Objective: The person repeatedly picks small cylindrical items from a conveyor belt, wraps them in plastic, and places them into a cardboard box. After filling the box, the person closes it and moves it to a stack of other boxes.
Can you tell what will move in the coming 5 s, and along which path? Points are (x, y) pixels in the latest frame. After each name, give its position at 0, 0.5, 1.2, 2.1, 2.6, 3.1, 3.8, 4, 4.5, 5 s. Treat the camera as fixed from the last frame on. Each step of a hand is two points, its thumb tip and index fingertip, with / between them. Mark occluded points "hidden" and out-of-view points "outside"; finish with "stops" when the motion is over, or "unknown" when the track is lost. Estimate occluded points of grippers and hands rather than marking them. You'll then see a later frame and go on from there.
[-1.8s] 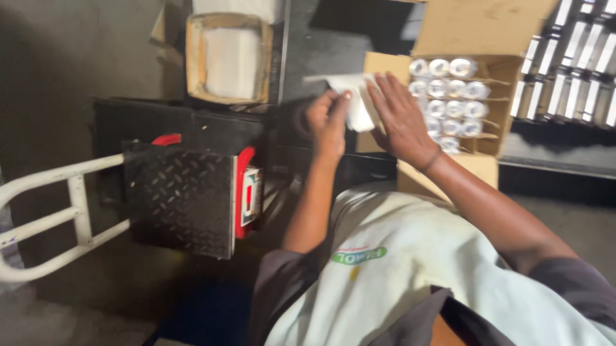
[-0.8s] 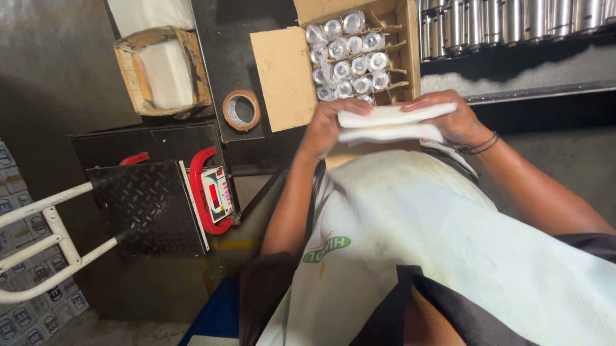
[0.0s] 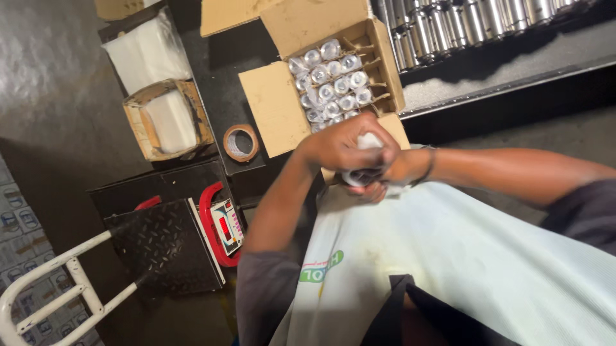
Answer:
stack of white plastic bags: (366, 159) (366, 127) (333, 112) (346, 95) (332, 130) (346, 129) (340, 100) (345, 97) (338, 127) (342, 130)
shiny metal cylinder: hidden hidden hidden (439, 68) (403, 111) (390, 112) (373, 114) stops
shiny metal cylinder: hidden hidden hidden hidden hidden hidden (467, 41) (427, 65) (390, 99) (387, 106)
clear plastic bag: hidden hidden (394, 92) (376, 84) (383, 103) (378, 108) (371, 113) stops
clear plastic bag: hidden hidden hidden hidden hidden hidden (366, 94) (373, 83) (377, 104) (387, 106)
left hand: (378, 124)/(376, 130) (379, 124)/(381, 126) (343, 88)/(351, 91) (359, 90)/(352, 89) (337, 103)/(340, 106) (337, 112)/(351, 102) (355, 97)/(350, 102) (361, 93)/(357, 95) (339, 95)/(344, 104) (348, 112)/(350, 104)
right hand: (351, 137)/(355, 108) (356, 120)/(354, 117) (395, 67)/(395, 77) (467, 62)/(448, 77) (397, 115)/(400, 96) (372, 115)/(375, 103) (462, 43)/(475, 43) (442, 65)/(440, 76) (388, 111)/(384, 100) (389, 101)/(390, 91)

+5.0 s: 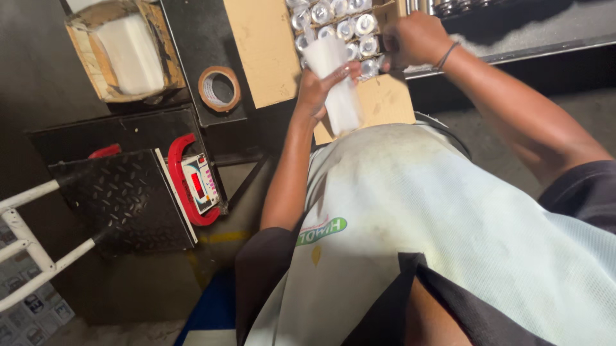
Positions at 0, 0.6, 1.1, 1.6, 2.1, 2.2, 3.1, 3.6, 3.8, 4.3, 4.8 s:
stack of white plastic bags: (335, 85) (371, 47) (357, 43) (332, 81) (334, 91) (324, 89) (319, 46) (335, 67) (356, 67) (322, 91) (327, 91)
shiny metal cylinder: hidden hidden hidden (385, 89) (386, 43) stops
shiny metal cylinder: hidden hidden hidden hidden hidden hidden hidden (371, 52) (371, 46) (371, 30) outside
clear plastic bag: hidden (397, 50) (387, 41) (375, 78) (386, 43) stops
clear plastic bag: hidden hidden hidden hidden hidden hidden (340, 35) (360, 63) (334, 46) (352, 33) outside
left hand: (345, 64)/(347, 56) (380, 52)/(376, 42) (374, 40)/(363, 51) (345, 48)/(348, 59) (339, 73)/(344, 65) (334, 64)/(336, 57) (334, 40)/(325, 45) (352, 41)/(357, 37) (364, 62)/(365, 68) (320, 53)/(325, 63) (330, 72)/(335, 66)
right hand: (388, 57)/(390, 47) (395, 69)/(400, 37) unknown

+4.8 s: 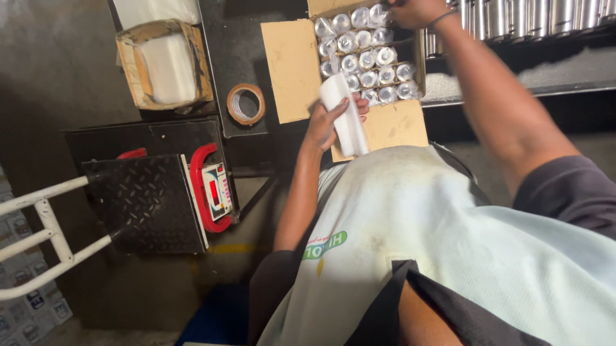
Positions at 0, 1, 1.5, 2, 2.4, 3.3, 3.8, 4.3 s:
stack of white plastic bags: (344, 114) (346, 81) (322, 84) (356, 83) (385, 110) (341, 119) (355, 102) (333, 71)
shiny metal cylinder: hidden hidden hidden (470, 75) (411, 73) (405, 50) stops
clear plastic bag: hidden (435, 41) (351, 66) (391, 69) (369, 65) (405, 50) stops
clear plastic bag: hidden hidden hidden hidden hidden hidden (380, 80) (341, 64)
left hand: (348, 97)/(353, 92) (370, 83)/(363, 83) (338, 82)/(327, 82) (369, 82)/(358, 80) (387, 112)/(389, 96) (346, 93)/(348, 91) (355, 75)/(357, 67) (350, 71)/(342, 72)
right hand: (379, 20)/(378, 18) (439, 62)/(444, 29) (474, 47)/(490, 36) (469, 88)/(472, 96) (422, 87)/(416, 101) (406, 58)/(402, 37) (380, 67)/(385, 68) (430, 34)/(446, 6)

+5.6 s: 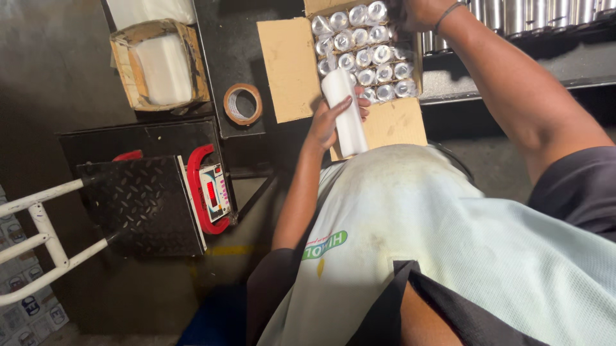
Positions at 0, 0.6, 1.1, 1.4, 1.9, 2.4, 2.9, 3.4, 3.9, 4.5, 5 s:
stack of white plastic bags: (345, 111) (357, 70) (344, 79) (357, 78) (356, 91) (323, 123) (329, 120) (260, 102) (309, 123) (325, 135) (309, 141)
cardboard box with dividers: (365, 53) (365, 53) (365, 53) (365, 53) (365, 53) (365, 53) (367, 75) (335, 109) (332, 108) (333, 105) (338, 105)
roll of brown tape: (243, 104) (243, 104) (243, 104) (243, 104) (243, 104) (243, 104) (243, 104) (243, 104) (243, 104) (243, 104) (283, 91)
shiny metal cylinder: (377, 12) (377, 12) (377, 12) (377, 12) (377, 12) (377, 12) (364, 48) (353, 77) hidden hidden hidden
shiny metal cylinder: (400, 29) (401, 30) (401, 30) (401, 30) (401, 30) (401, 30) (384, 67) (371, 97) hidden hidden hidden
shiny metal cylinder: hidden hidden (507, 30) (512, 56) (398, 99) (404, 12) (388, 47) (375, 77) hidden hidden hidden
clear plastic bag: (377, 12) (377, 12) (377, 12) (377, 12) (377, 12) (377, 12) (364, 48) (353, 77) hidden hidden hidden
clear plastic bag: (400, 29) (401, 30) (401, 30) (401, 30) (401, 30) (401, 30) (384, 67) (371, 97) hidden hidden hidden
clear plastic bag: hidden hidden (368, 72) (386, 75) (391, 89) (404, 12) (388, 47) (375, 77) hidden hidden hidden
left hand: (351, 96)/(358, 91) (369, 77)/(366, 73) (358, 80)/(348, 86) (372, 74)/(363, 82) (368, 69)/(377, 74) (330, 120)/(323, 117) (342, 111)/(337, 116) (300, 114)/(242, 84) (324, 114)/(321, 82) (347, 126)/(346, 101) (356, 123)/(344, 98)
right hand: (392, 25)/(387, 9) (384, 90)/(393, 64) (493, 46)/(514, 27) (521, 66)/(528, 66) (397, 77)/(388, 71) outside/(452, 11) (435, 100)/(432, 116) (372, 93)/(395, 69) (340, 148)/(344, 109) (347, 98)/(343, 79) (299, 103)/(294, 93)

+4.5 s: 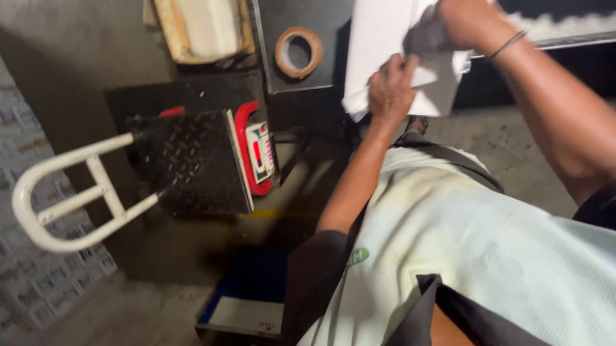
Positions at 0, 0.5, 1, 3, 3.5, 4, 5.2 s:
stack of white plastic bags: (383, 91) (366, 98) (370, 93) hidden (310, 120) (370, 122) (289, 199)
cardboard box with dividers: (404, 53) (417, 50) (407, 47) (397, 60) (416, 58) (433, 55) (218, 133)
roll of brown tape: (298, 52) (347, 36) (421, 47) hidden (301, 86) (285, 59) (285, 59)
left hand: (410, 81)/(414, 51) (423, 77)/(415, 45) (421, 83)/(416, 52) (389, 106)/(376, 106) (325, 112)/(312, 89) (373, 102)/(372, 108) (263, 195)/(265, 193)
right hand: (413, 47)/(409, 25) (365, 51)/(360, 39) (432, 55)/(439, 36) (354, 16)/(370, 7) unknown

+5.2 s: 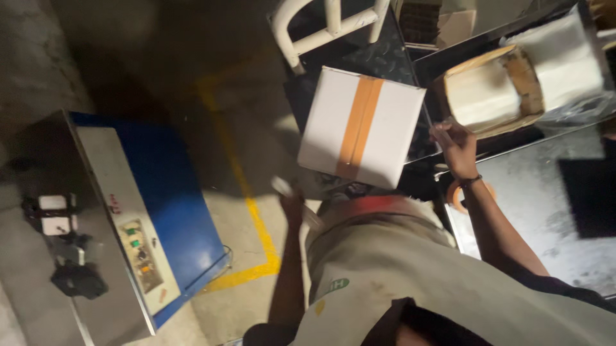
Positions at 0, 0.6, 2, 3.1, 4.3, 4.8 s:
stack of white plastic bags: (296, 203) (308, 170) outside outside outside (331, 290)
cardboard box with dividers: (362, 127) (379, 147) outside outside hidden hidden
left hand: (292, 175)/(290, 172) (317, 155)/(310, 149) outside outside outside (345, 292)/(340, 286)
right hand: (438, 122)/(434, 123) (402, 106)/(394, 95) outside outside outside (527, 313)/(540, 311)

